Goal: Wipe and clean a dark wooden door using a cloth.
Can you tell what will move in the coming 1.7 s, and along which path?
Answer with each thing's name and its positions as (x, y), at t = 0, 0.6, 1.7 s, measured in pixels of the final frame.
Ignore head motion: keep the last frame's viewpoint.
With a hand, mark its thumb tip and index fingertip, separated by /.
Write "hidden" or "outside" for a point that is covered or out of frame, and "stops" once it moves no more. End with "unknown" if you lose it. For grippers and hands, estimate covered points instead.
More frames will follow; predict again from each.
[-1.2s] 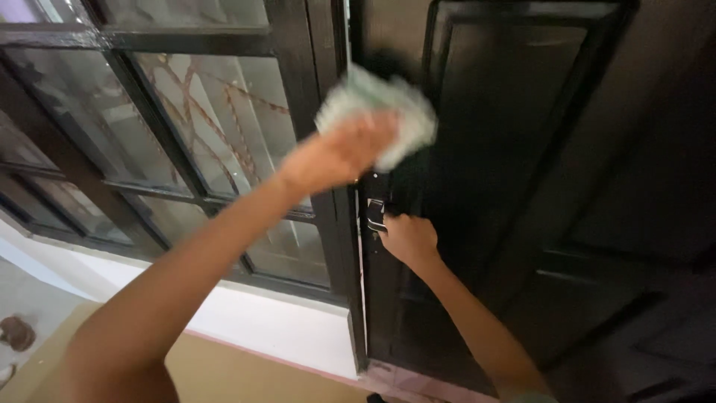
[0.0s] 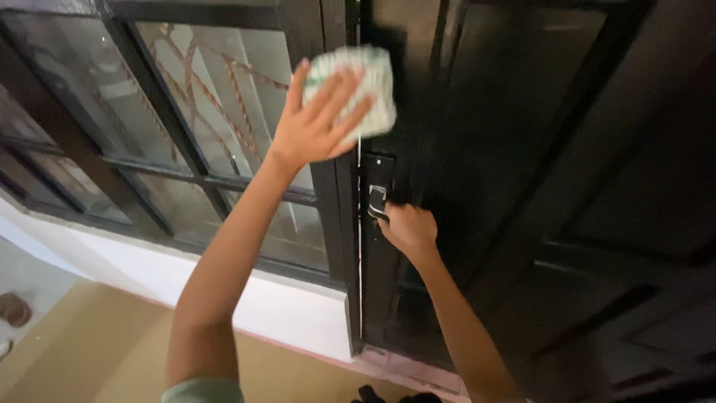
green and white checked cloth: (350, 92) (370, 72) (374, 94)
left hand: (363, 139)/(375, 98) (385, 109)/(396, 65) (374, 120)/(392, 84)

